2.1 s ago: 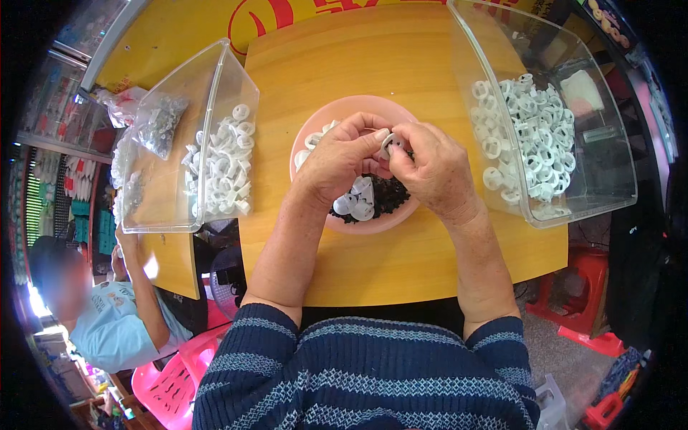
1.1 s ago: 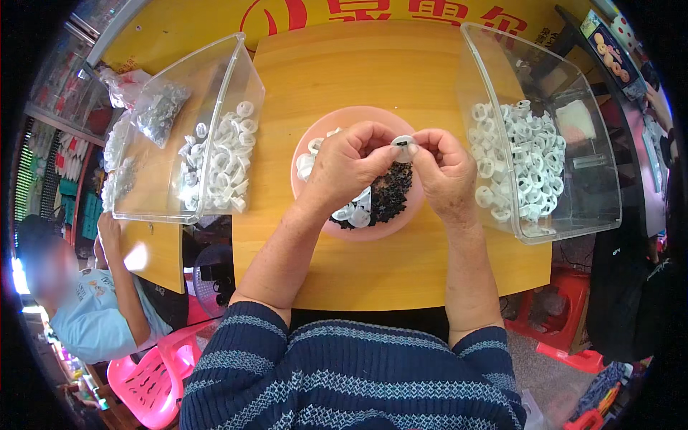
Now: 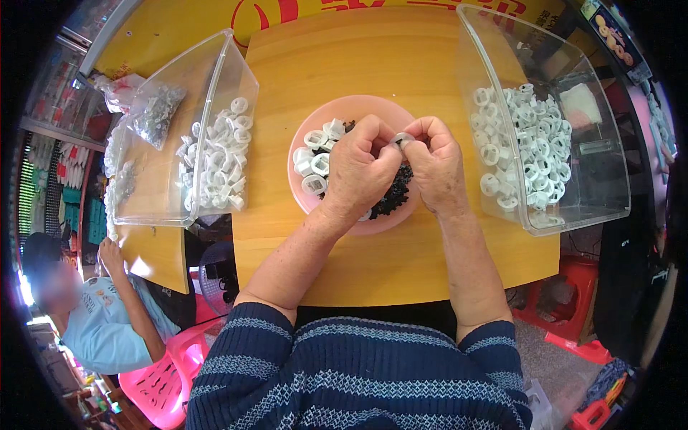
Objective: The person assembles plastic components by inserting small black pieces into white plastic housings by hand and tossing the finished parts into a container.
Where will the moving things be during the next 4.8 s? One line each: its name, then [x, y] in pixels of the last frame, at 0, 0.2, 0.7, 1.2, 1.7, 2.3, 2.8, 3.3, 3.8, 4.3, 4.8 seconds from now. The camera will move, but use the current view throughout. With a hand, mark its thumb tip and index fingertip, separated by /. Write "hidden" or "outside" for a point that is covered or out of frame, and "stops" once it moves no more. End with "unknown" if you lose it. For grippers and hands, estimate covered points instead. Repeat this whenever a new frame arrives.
white plastic housing: hidden hidden hidden hidden hidden [355, 153] [359, 117] hidden hidden hidden [371, 141]
left hand: [394, 141]/[392, 141] [393, 143]/[392, 142] [392, 126]/[398, 130] [389, 132]/[399, 133] [386, 127]/[396, 125] [357, 153]/[352, 143] [344, 101]/[358, 106] [385, 131]/[388, 139] [388, 138]/[389, 146] [388, 146]/[389, 152] [377, 116]/[388, 127]
right hand: [406, 137]/[406, 137] [407, 135]/[407, 134] [415, 134]/[412, 131] [413, 144]/[410, 134] [421, 136]/[418, 120] [392, 149]/[388, 146] [393, 153]/[393, 156] [411, 135]/[407, 136] [404, 144]/[401, 145] [403, 140]/[399, 141] [415, 131]/[411, 132]

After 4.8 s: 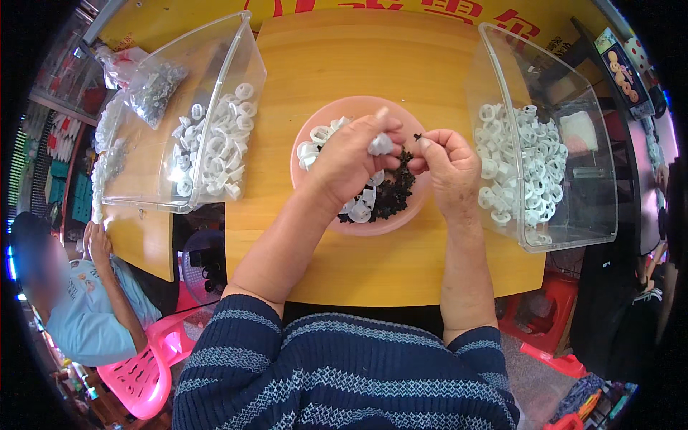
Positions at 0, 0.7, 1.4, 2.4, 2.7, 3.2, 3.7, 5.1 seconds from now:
white plastic housing: [381, 144] [390, 134] [392, 131] [402, 135] [371, 127] [357, 93] [395, 136] [400, 140]
small black plastic piece: [417, 137] [421, 139] [416, 142] [412, 143] [394, 141] [419, 133] [408, 146] hidden
left hand: [390, 120]/[398, 132] [382, 127]/[395, 119] [379, 116]/[398, 126] [383, 121]/[405, 123] [358, 109]/[367, 112] [334, 85]/[354, 75] [382, 127]/[401, 114] [401, 142]/[406, 129]
right hand: [425, 139]/[420, 140] [430, 143]/[425, 143] [424, 147]/[420, 146] [419, 151]/[420, 148] [414, 141]/[413, 142] [422, 140]/[421, 138] [417, 154]/[421, 152] [406, 159]/[409, 157]

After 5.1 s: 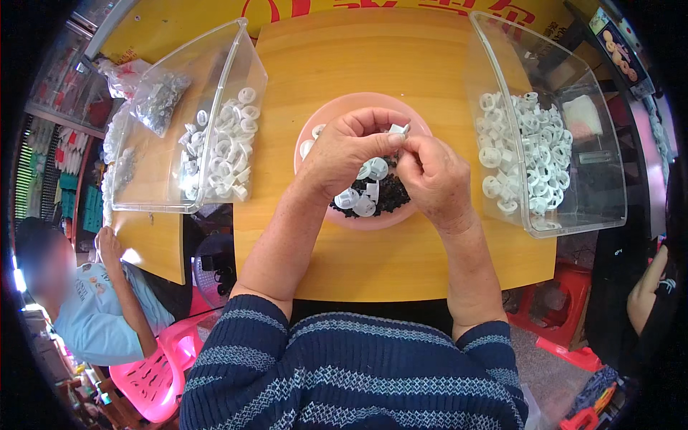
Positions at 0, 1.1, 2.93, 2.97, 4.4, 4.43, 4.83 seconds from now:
left hand: [399, 134]/[404, 121] [392, 128]/[403, 119] [391, 145]/[401, 126] [391, 147]/[402, 127] [386, 142]/[398, 122] [386, 143]/[397, 122] [389, 147]/[398, 124]
right hand: [406, 151]/[409, 149] [412, 146]/[413, 135] [406, 146]/[406, 131] stops

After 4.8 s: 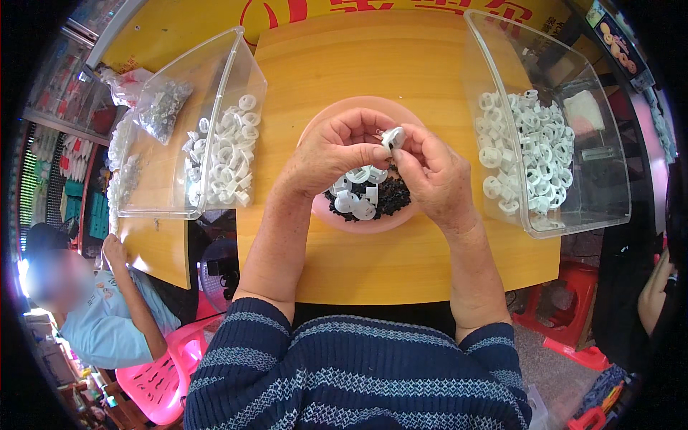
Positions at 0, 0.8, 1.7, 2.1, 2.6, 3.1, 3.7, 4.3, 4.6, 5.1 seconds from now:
white plastic housing: [393, 139] [393, 132] [391, 154] [390, 165] [397, 144] [400, 153] [398, 155] [394, 164] [400, 150] [396, 159]
left hand: [386, 150]/[394, 127] [382, 132]/[396, 118] [387, 137]/[393, 148] [396, 149]/[395, 161] [385, 129]/[397, 134] [394, 141]/[397, 144] [393, 142]/[395, 147] [398, 148]/[395, 155] [392, 138]/[397, 147] [393, 141]/[398, 147]
right hand: [401, 153]/[401, 130] [407, 147]/[403, 128] [401, 157]/[400, 140] [403, 162]/[407, 158] [403, 160]/[410, 141] [402, 164]/[408, 154] [404, 167]/[406, 150] [405, 159]/[410, 160] [406, 156]/[407, 142] [408, 161]/[408, 153]

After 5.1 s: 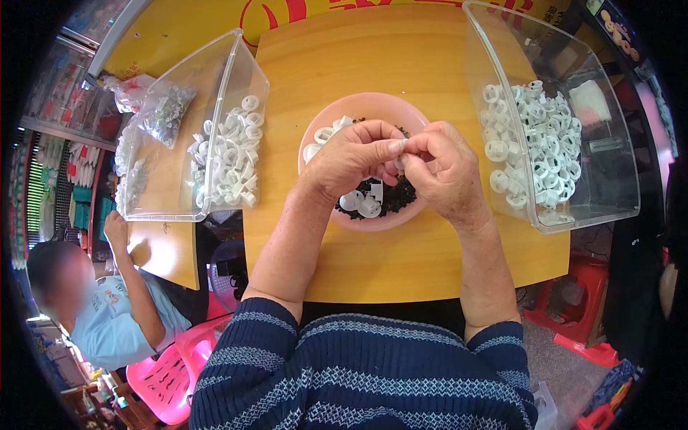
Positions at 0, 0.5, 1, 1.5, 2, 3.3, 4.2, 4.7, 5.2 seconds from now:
white plastic housing: [400, 155] [401, 156] [410, 112] hidden hidden hidden hidden hidden hidden
white plastic housing: hidden hidden hidden hidden [364, 132] [386, 162] [380, 164] [385, 157] [390, 150]
left hand: [396, 137]/[401, 142] [396, 137]/[401, 145] [413, 102]/[420, 103] [386, 167]/[383, 152] [353, 121]/[363, 125] [398, 144]/[400, 148] [385, 137]/[392, 148] [399, 152]/[402, 153] [388, 126]/[403, 135]
right hand: [412, 156]/[411, 149] [409, 155]/[412, 145] [430, 128]/[427, 117] [410, 157]/[410, 159] [401, 172]/[402, 171] [414, 146]/[403, 139] [408, 149]/[401, 142] [411, 143]/[416, 146] [421, 138]/[423, 137]

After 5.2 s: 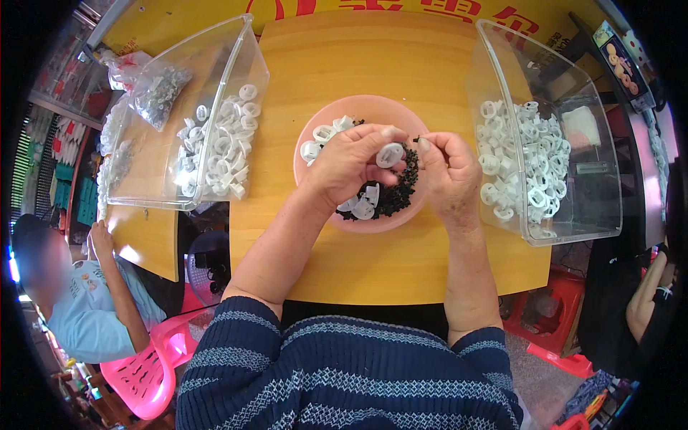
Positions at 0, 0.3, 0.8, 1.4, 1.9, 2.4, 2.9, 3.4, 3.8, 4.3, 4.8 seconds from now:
white plastic housing: [390, 155] [396, 139] [397, 136] [400, 135] [402, 140] [401, 141] [404, 149] [409, 142] [395, 155] [395, 167] [396, 156]
small black plastic piece: [416, 140] [414, 143] [406, 142] [401, 145] [403, 151] [402, 148] hidden hidden hidden hidden hidden
left hand: [392, 131]/[404, 141] [382, 122]/[399, 124] [387, 129]/[394, 123] [391, 138]/[398, 121] [394, 150]/[403, 130] [392, 144]/[403, 128] [399, 153]/[409, 142] [399, 146]/[408, 139] [389, 140]/[399, 143] [394, 149]/[399, 157] [388, 139]/[397, 148]
right hand: [422, 146]/[424, 145] [421, 148]/[423, 149] [416, 150]/[419, 149] [411, 153]/[415, 151] [411, 158]/[412, 152] [415, 152]/[416, 138] [412, 160]/[412, 144] [416, 151]/[418, 142] [410, 160]/[411, 135] [404, 167]/[408, 160] [405, 166]/[408, 155]

